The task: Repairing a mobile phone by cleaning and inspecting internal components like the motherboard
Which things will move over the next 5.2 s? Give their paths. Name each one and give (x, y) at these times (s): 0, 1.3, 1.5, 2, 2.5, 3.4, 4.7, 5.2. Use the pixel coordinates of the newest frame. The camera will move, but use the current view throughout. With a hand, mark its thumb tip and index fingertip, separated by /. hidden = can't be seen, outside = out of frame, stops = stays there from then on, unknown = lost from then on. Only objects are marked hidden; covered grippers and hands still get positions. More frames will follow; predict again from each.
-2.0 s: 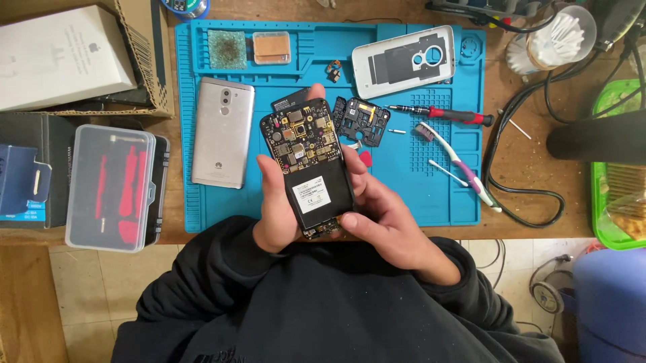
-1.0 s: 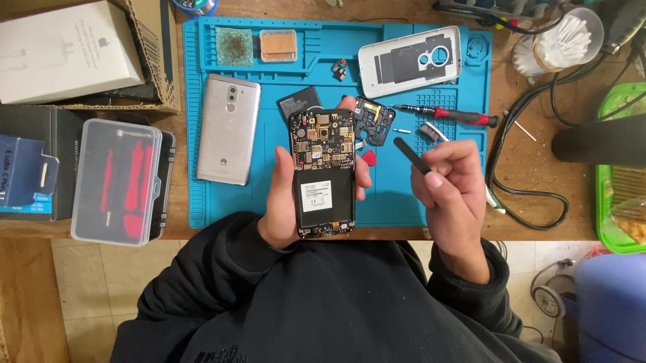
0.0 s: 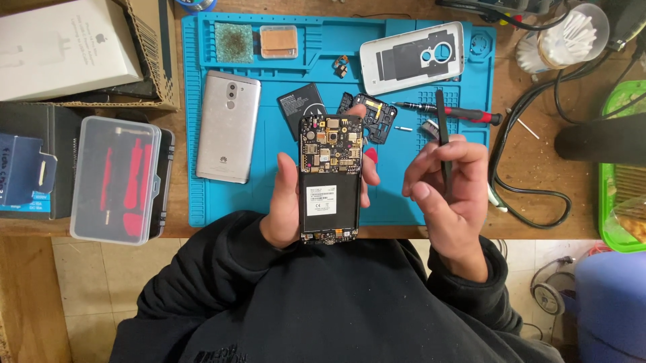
opened phone with exposed motherboard: (330, 179) (349, 199) (351, 200) (351, 199) (352, 198) (350, 190) (346, 190) (339, 192)
black curved tweezers: (444, 146) (431, 183) (426, 185) (438, 187) (421, 194) (435, 205) (360, 231) (370, 229)
left hand: (276, 149)/(372, 148) (314, 186)/(381, 140) (315, 188)/(382, 141) (315, 188)/(382, 140) (319, 188)/(383, 141) (322, 184)/(372, 131) (335, 185)/(361, 135) (320, 184)/(357, 133)
right hand: (418, 185)/(443, 154) (452, 184)/(425, 178) (441, 187)/(415, 179) (460, 189)/(431, 189) (444, 194)/(414, 201) (416, 211)/(416, 208) (355, 194)/(353, 209) (344, 209)/(360, 213)

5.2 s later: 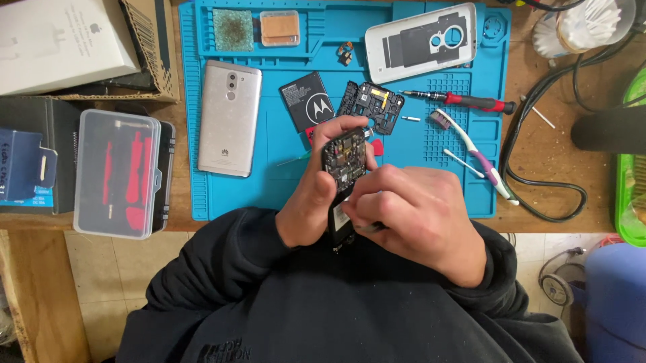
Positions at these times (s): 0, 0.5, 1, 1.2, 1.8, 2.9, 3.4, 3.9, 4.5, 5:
black curved tweezers: (376, 226) (372, 247) (368, 259) (370, 263) (407, 234) (391, 260) (377, 267) (377, 266) (391, 258) (411, 217)
left hand: (322, 181)/(362, 126) (309, 178)/(362, 125) (291, 161)/(366, 125) (288, 160)/(368, 127) (288, 162)/(367, 127) (292, 162)/(367, 126) (306, 170)/(369, 130) (302, 169)/(367, 126) (301, 173)/(371, 130) (313, 205)/(360, 131)
right hand: (349, 205)/(365, 209) (347, 224)/(352, 218) (343, 236)/(343, 235) (343, 240)/(341, 237) (370, 210)/(395, 200) (360, 239)/(360, 224) (345, 251)/(343, 234) (346, 253)/(346, 236) (363, 240)/(359, 226) (363, 201)/(396, 188)

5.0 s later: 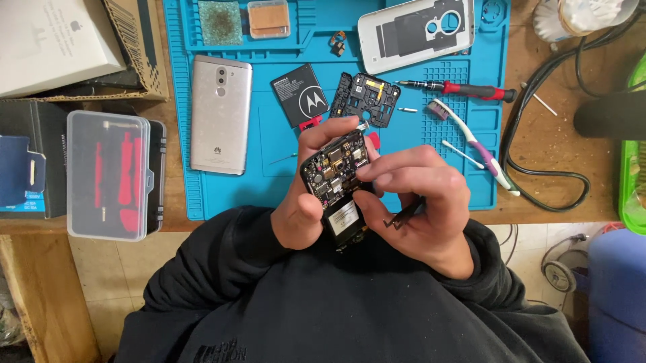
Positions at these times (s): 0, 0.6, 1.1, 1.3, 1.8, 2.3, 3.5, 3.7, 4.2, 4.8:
opened phone with exposed motherboard: (340, 192) (345, 190) (335, 187) (303, 197) (292, 205) (293, 207) (315, 190) (314, 190) (321, 192) (321, 195)
black curved tweezers: (406, 213) (430, 194) (410, 170) (401, 125) outside outside (379, 195) (383, 205) (369, 203) (365, 191)
left hand: (302, 204)/(351, 125) (347, 248)/(328, 145) (329, 241)/(307, 143) (279, 239)/(271, 140) (251, 247)/(258, 139) (249, 240)/(266, 139) (252, 197)/(330, 118) (263, 210)/(325, 125) (306, 239)/(324, 141) (315, 246)/(325, 147)
right hand: (356, 196)/(389, 183) (384, 188)/(397, 159) (382, 163)/(378, 163) (362, 118)/(369, 89) outside outside (332, 188)/(353, 182) (331, 186)/(372, 193) (326, 184)/(371, 199) (326, 187)/(371, 195)

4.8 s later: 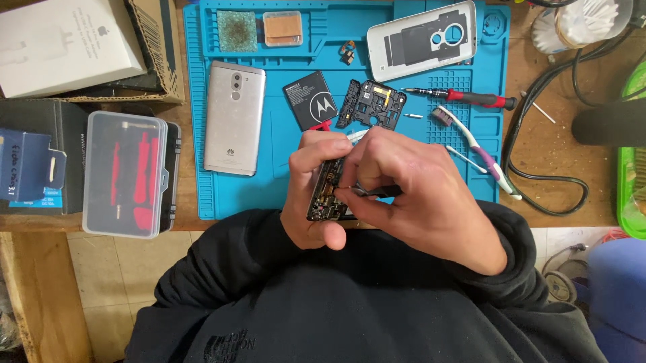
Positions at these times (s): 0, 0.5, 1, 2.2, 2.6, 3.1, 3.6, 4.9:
opened phone with exposed motherboard: (337, 194) (337, 193) (337, 194) (336, 203) (335, 213) (350, 208) (353, 207) (361, 199)
black curved tweezers: (380, 191) (396, 194) (388, 192) (410, 163) (399, 172) (409, 184) (412, 187) (412, 202)
left hand: (332, 242)/(342, 148) (318, 236)/(336, 146) (326, 238)/(344, 147) (292, 132)/(375, 150) (309, 136)/(383, 162) (326, 156)/(395, 153) (332, 168)/(401, 149) (352, 197)/(399, 142)
right hand: (341, 186)/(386, 193) (344, 191)/(372, 192) (337, 194)/(364, 191) (401, 165)/(395, 152) (399, 174)/(401, 167) (389, 185)/(394, 174) (388, 189)/(389, 173) (376, 190)/(384, 184)

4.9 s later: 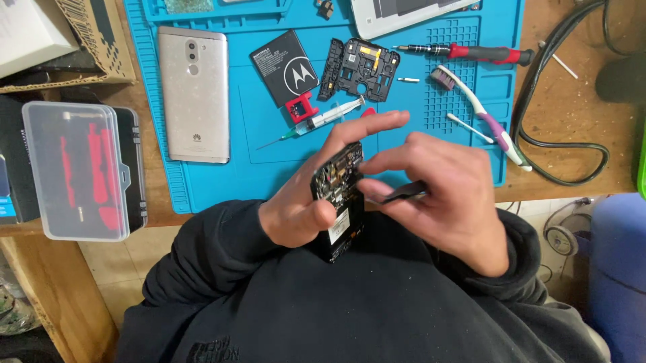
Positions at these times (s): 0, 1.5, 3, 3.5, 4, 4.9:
opened phone with exposed motherboard: (340, 202) (333, 190) (313, 194) (309, 192) (309, 191) (314, 188)
black curved tweezers: (406, 192) (360, 183) (380, 164) (401, 174) (397, 174) (392, 176)
left hand: (324, 210)/(388, 122) (347, 245)/(376, 135) (264, 155)/(348, 104) (253, 155)/(348, 100) (259, 168)/(345, 103) (281, 203)/(344, 110)
right hand: (363, 180)/(373, 172) (353, 179)/(353, 174) (375, 174)/(386, 152) (390, 181)/(397, 166) (394, 184)/(391, 163) (385, 180)/(381, 163)

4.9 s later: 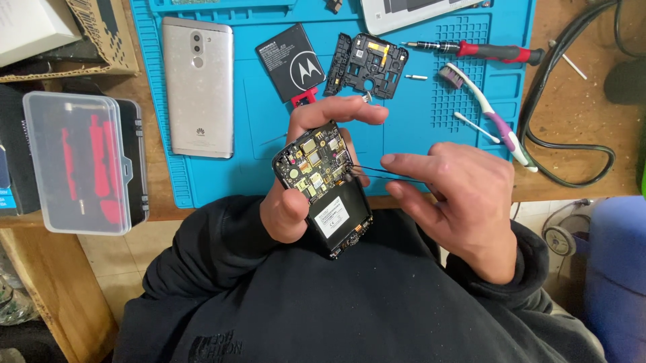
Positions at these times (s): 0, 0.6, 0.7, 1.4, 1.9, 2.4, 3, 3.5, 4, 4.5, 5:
opened phone with exposed motherboard: (323, 189) (314, 167) (318, 178) (336, 171) stops
black curved tweezers: (399, 176) (469, 151) (456, 154) (422, 156) (415, 146) (434, 128) (426, 118) (414, 118) (411, 111) (410, 107) (404, 113)
tiny camera module with copper flex connector: (348, 175) (382, 106) (382, 106) (382, 106) (382, 106) (382, 106) (382, 106) (382, 106) (382, 106) (382, 106) (377, 108)
small clear syringe: (341, 112) (341, 112) (341, 112) (341, 112) (337, 115) (335, 130) stops
left hand: (291, 203)/(354, 109) (309, 202)/(304, 103) (321, 225)/(302, 123) (329, 204)/(314, 136) (330, 192)/(316, 140) (325, 192)/(313, 140) (325, 192)/(313, 141) (324, 193)/(313, 141) (323, 188)/(313, 142) stops
right hand: (392, 181)/(388, 163) (453, 157)/(462, 145) (423, 167)/(431, 147) (402, 162)/(408, 166) (398, 152)/(404, 150) (427, 133)/(434, 130) (421, 120)/(435, 113) (414, 120)/(432, 115) (420, 114)/(442, 123) (425, 100)/(453, 127) (414, 104)/(443, 126)

